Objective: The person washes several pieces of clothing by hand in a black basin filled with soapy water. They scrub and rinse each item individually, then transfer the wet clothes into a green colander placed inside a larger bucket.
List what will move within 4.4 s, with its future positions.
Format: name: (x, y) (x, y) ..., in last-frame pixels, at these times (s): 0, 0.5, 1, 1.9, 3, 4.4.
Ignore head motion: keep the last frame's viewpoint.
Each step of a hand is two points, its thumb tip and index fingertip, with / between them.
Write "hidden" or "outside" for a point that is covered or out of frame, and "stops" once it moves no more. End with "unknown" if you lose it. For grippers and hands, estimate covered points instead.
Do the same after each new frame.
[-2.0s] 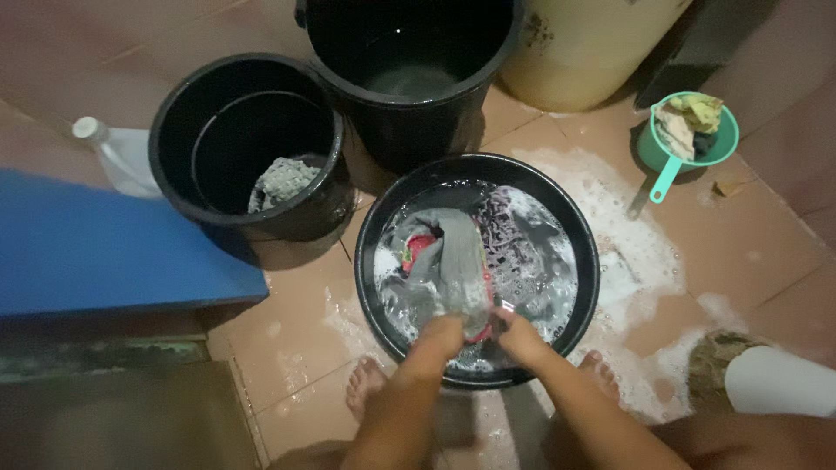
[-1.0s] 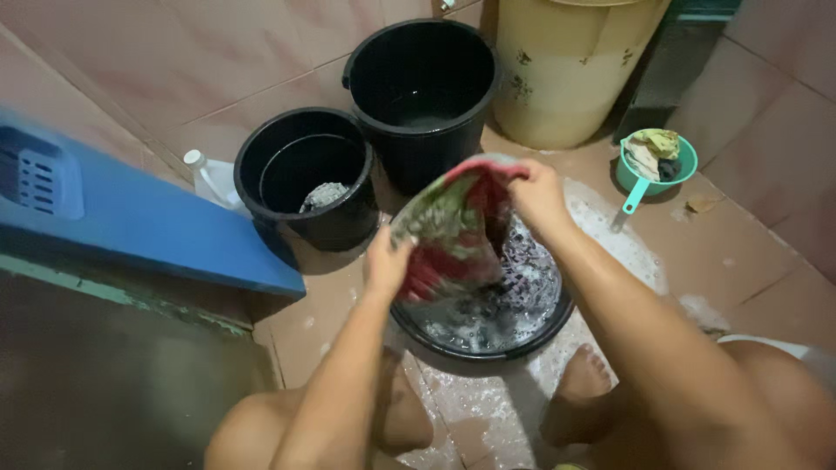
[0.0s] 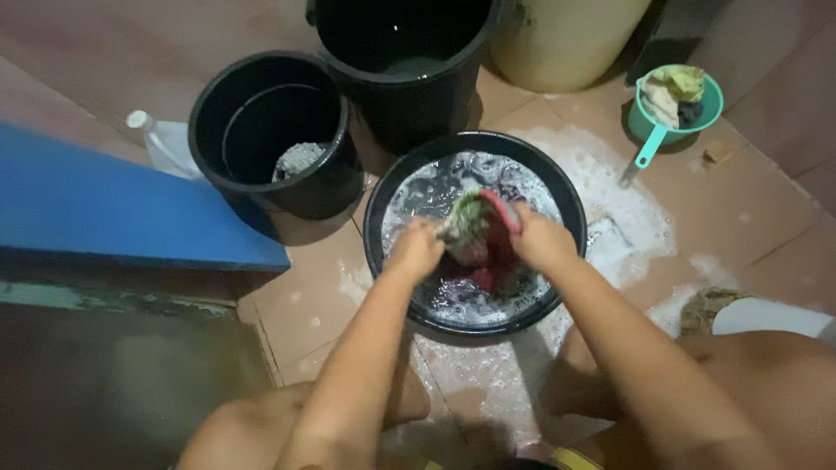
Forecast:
gray cloth with red and green print: (479, 242) (460, 250) (462, 235) (462, 259) (483, 205) (524, 219)
left hand: (440, 247)/(441, 228) (470, 321)/(473, 274) (457, 300)/(450, 248) (439, 307)/(437, 297) (390, 164)/(403, 152) (560, 144)/(536, 127)
right hand: (511, 230)/(513, 209) (492, 310)/(489, 274) (503, 279)/(489, 248) (500, 320)/(502, 313) (561, 146)/(549, 124) (505, 179)/(575, 82)

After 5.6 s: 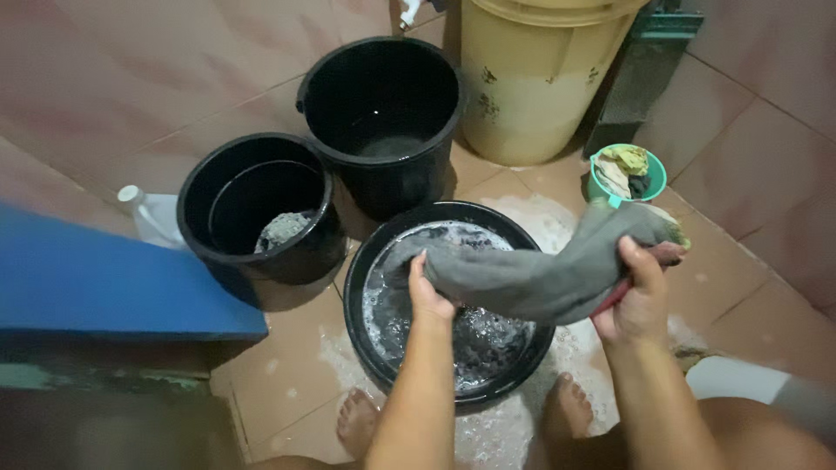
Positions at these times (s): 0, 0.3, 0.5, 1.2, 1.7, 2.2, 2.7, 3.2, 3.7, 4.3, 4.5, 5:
gray cloth with red and green print: (536, 281) (493, 287) (476, 285) (483, 263) (497, 226) (456, 247) (486, 253) (481, 275) (460, 283) (281, 194) (277, 193) (285, 199)
purple and black patterned cloth: (481, 245) (481, 245) (481, 245) (481, 245) (481, 245) (481, 245) (481, 245) (481, 245) (481, 245) (481, 245) (481, 245) (481, 290)
left hand: (422, 252)/(449, 240) (436, 284)/(442, 271) (445, 305)/(447, 283) (456, 295)/(425, 276) (420, 263)/(473, 247) (395, 231)/(405, 219) (484, 295)/(500, 270) (540, 329)/(558, 314) (538, 322)/(540, 320) (333, 250)/(336, 241) (287, 232)/(290, 204) (433, 322)/(444, 301)
right hand: (626, 244)/(625, 213) (587, 245)/(598, 237) (549, 243)/(551, 241) (534, 197)/(541, 196) (581, 201)/(571, 183) (529, 212)/(525, 204) (459, 205)/(468, 208) (437, 231)/(442, 221) (422, 254)/(431, 229) (305, 195)/(300, 146) (364, 224)/(360, 198) (493, 360)/(494, 333)

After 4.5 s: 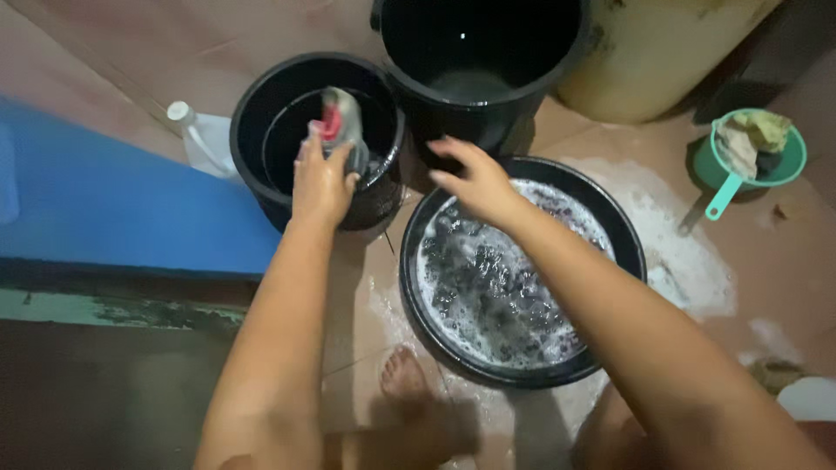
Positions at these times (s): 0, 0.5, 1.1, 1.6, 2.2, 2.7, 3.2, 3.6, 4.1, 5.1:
purple and black patterned cloth: (536, 255) (545, 266) (553, 302) (610, 278) (545, 306) (546, 292) (560, 288) (578, 312) (567, 329) (576, 321)
left hand: (351, 178)/(358, 145) (491, 294)/(506, 273) (508, 350)/(505, 322) (516, 224)/(515, 208) (531, 231)/(529, 237) (537, 224)/(546, 239) (528, 226)/(533, 237) (529, 301)/(505, 260) (558, 285)/(545, 283) (575, 293)/(559, 269)
right hand: (438, 179)/(437, 148) (546, 340)/(549, 311) (529, 319)/(533, 306) (623, 210)/(627, 193) (535, 338)/(535, 282) (547, 304)/(539, 270) (581, 266)/(575, 267) (574, 271)/(579, 279) (553, 319)/(564, 256) (545, 294)/(562, 255)

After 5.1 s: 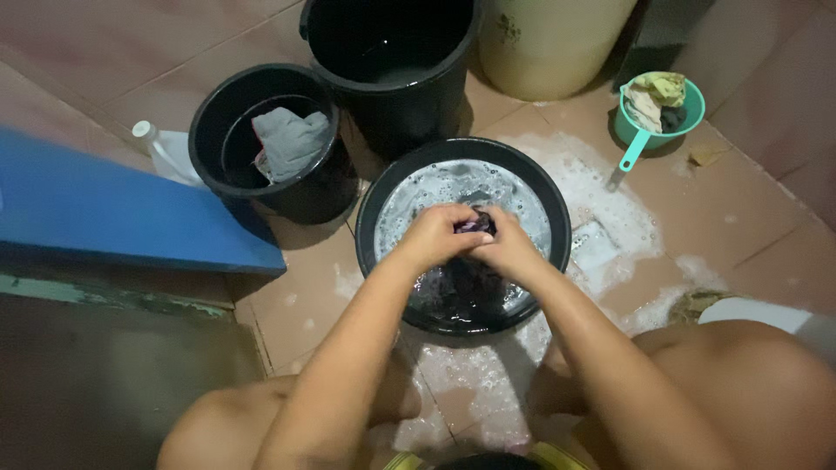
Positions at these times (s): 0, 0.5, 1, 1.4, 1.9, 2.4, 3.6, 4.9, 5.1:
purple and black patterned cloth: (473, 255) (455, 190) (493, 188) (467, 223) (452, 255) (464, 265) (471, 245) (438, 223) (433, 223)
left hand: (484, 239)/(473, 223) (484, 286)/(433, 213) (412, 214)/(398, 190) (442, 219)/(447, 199) (461, 305)/(467, 264) (452, 309)/(463, 282) (451, 286)/(455, 265) (458, 270)/(425, 222) (456, 251)/(445, 222)
right hand: (466, 247)/(476, 212) (450, 137)/(454, 133) (574, 112)/(579, 100) (475, 253)/(497, 191) (486, 298)/(480, 271) (498, 308)/(490, 291) (483, 291)/(479, 277) (422, 232)/(431, 202) (425, 233)/(435, 197)

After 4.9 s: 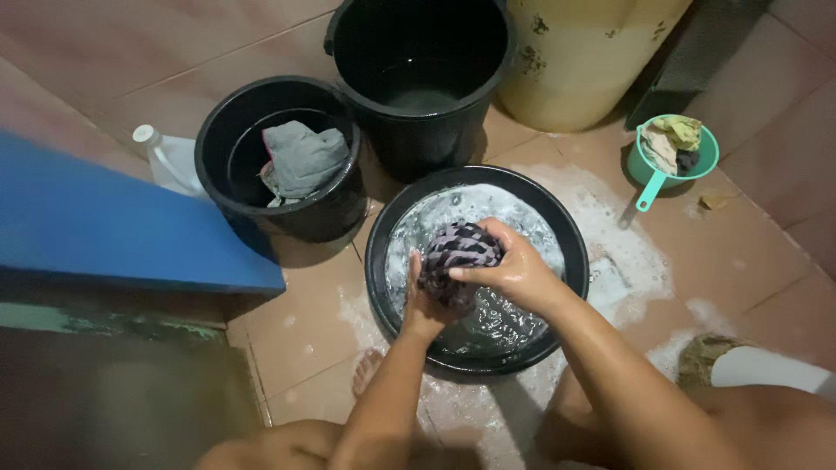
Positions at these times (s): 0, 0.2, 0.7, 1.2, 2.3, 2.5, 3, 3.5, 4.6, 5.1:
purple and black patterned cloth: (460, 258) (454, 258) (496, 258) (521, 254) (501, 235) (504, 253) (339, 154) (298, 159) stops
left hand: (472, 304)/(439, 252) (469, 283)/(459, 252) (475, 256)/(451, 224) (477, 270)/(480, 251) (492, 237)/(493, 206) (488, 255)/(491, 225) (280, 135)/(284, 139) (360, 180)/(347, 163) (524, 319)/(534, 296) (420, 324)/(384, 304)
right hand: (453, 275)/(461, 241) (455, 276)/(464, 235) (560, 254)/(516, 248) (570, 219)/(542, 217) (481, 201)/(473, 204) (479, 210)/(472, 214) (412, 132)/(408, 144) (434, 190)/(441, 181) (529, 261)/(529, 256) (545, 336)/(583, 321)

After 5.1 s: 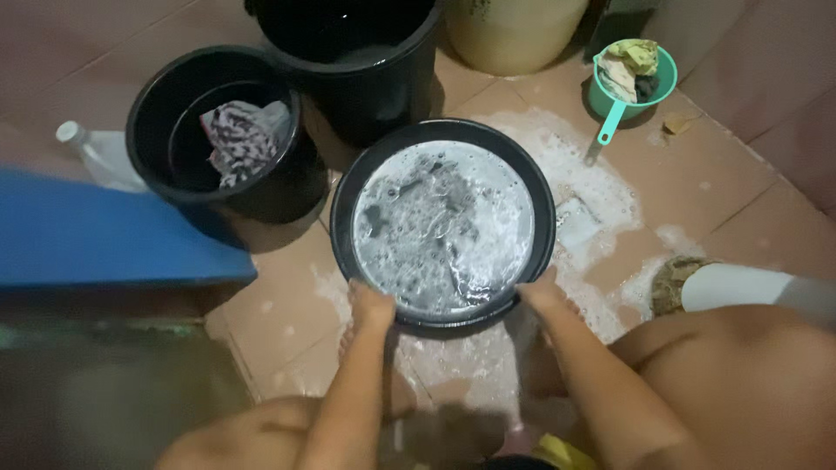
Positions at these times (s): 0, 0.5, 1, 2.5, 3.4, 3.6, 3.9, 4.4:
left hand: (388, 293)/(351, 279) (373, 294)/(355, 299) (368, 283)/(351, 290) (370, 262)/(320, 255) (373, 241)/(311, 242) (372, 240)/(313, 241) (370, 238)/(312, 239) (367, 236)/(319, 214)
right hand: (516, 289)/(552, 268) (527, 281)/(544, 271) (528, 268)/(544, 267) (527, 246)/(553, 221) (515, 243)/(567, 215) (514, 243)/(566, 216) (514, 240)/(567, 215) (506, 236)/(534, 204)

